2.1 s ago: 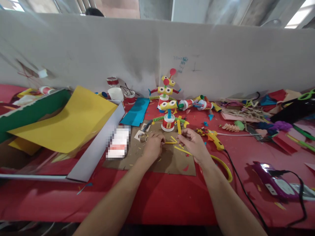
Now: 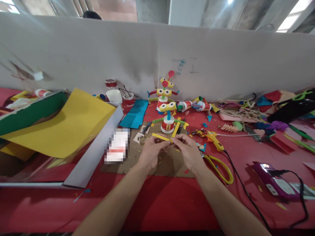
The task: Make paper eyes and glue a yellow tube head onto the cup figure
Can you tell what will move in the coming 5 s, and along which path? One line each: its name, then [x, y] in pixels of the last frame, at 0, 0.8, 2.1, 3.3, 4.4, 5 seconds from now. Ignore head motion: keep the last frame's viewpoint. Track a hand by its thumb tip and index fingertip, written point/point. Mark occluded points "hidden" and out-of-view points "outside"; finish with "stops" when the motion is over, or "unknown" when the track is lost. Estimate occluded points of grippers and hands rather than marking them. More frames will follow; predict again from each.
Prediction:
yellow paper strip: [176, 130] [177, 130] [170, 140] [167, 153] [168, 151] [171, 152]
left hand: [171, 142]/[167, 138] [165, 137]/[164, 135] [168, 141]/[166, 139] [172, 141]/[172, 139] stops

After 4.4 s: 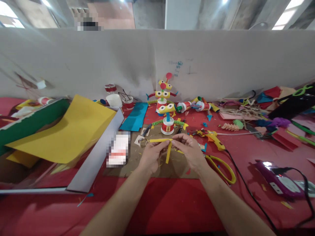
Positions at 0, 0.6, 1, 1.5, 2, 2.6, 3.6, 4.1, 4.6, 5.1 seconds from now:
yellow paper strip: [168, 153] [172, 153] [171, 153] [169, 152] [167, 141] [171, 132] [173, 133] [176, 132] [174, 133] [175, 134]

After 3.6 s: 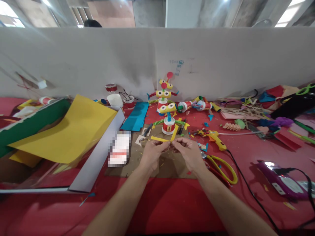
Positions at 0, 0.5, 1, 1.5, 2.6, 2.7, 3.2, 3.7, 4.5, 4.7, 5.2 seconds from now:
yellow paper strip: [175, 133] [177, 132] [175, 133] [176, 134] [171, 135] [169, 135] [167, 134] [165, 135] [166, 138] [168, 141] [177, 149]
yellow paper strip: [160, 140] [163, 138] [162, 141] [161, 139] [176, 148] [177, 146] [180, 135] [180, 135] [179, 133] [177, 135] [175, 136]

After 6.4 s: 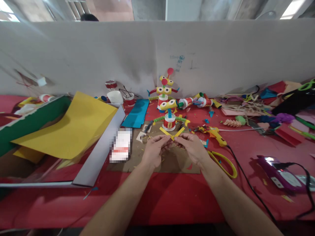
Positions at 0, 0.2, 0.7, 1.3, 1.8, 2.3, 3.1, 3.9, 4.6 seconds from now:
yellow paper strip: [179, 132] [178, 134] [174, 129] [175, 129] [170, 130] [167, 132] [165, 135] [166, 134] [178, 138]
yellow paper strip: [165, 132] [164, 135] [163, 135] [167, 138] [177, 138] [180, 135] [178, 132] [177, 130] [172, 130]
right hand: [174, 138]/[174, 141] [173, 139]/[174, 142] [172, 138]/[171, 137] [175, 137]/[176, 137] [171, 140]/[170, 136] [173, 139]/[173, 141] [174, 137]/[174, 142] [174, 137]/[173, 139] [173, 140]/[169, 136]

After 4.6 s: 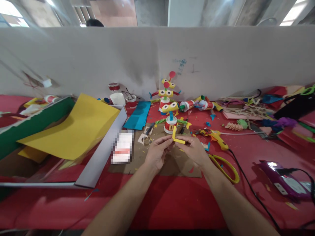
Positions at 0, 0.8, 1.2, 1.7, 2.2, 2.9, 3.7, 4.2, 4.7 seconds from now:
yellow paper strip: [180, 141] [179, 137] [179, 136] [175, 133] [174, 134] [173, 134] [174, 135] [171, 135] [169, 135]
yellow paper strip: [174, 132] [167, 136] [167, 138] [165, 138] [165, 139] [166, 142] [178, 141] [177, 142] [178, 139]
right hand: [175, 143]/[171, 138] [176, 141]/[174, 143] [176, 140]/[175, 143] [174, 141]/[171, 141] [175, 141]/[173, 142] [175, 142]/[174, 144] [175, 141]/[176, 143] [173, 144]/[171, 142] [173, 142]/[173, 145]

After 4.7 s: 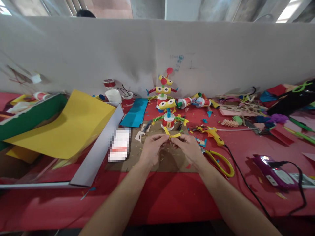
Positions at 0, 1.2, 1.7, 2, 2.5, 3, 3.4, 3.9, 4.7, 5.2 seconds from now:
yellow paper strip: [167, 132] [175, 141] [173, 135] [176, 134] [176, 134] [174, 131] [174, 131] [173, 132] [170, 132] [168, 133]
yellow paper strip: [176, 136] [175, 133] [169, 131] [169, 131] [167, 133] [166, 132] [167, 134] [167, 135] [174, 137] [175, 135]

